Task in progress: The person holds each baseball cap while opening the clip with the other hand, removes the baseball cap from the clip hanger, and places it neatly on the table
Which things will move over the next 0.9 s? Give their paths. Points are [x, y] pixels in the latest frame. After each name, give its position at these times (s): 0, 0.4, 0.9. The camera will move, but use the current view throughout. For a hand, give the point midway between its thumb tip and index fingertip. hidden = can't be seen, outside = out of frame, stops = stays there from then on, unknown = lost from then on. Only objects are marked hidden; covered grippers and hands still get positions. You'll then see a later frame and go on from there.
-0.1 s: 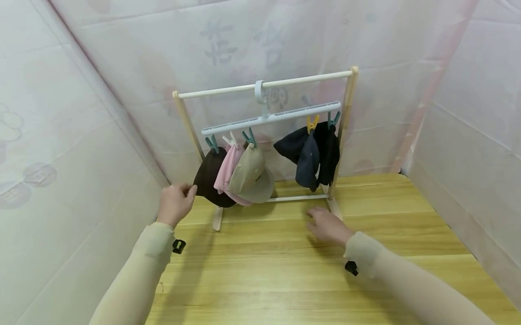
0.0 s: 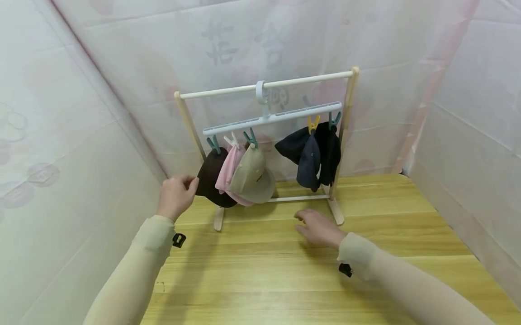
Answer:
left hand: [203, 182] [214, 153] [220, 142]
right hand: [303, 222] [259, 199] [225, 169]

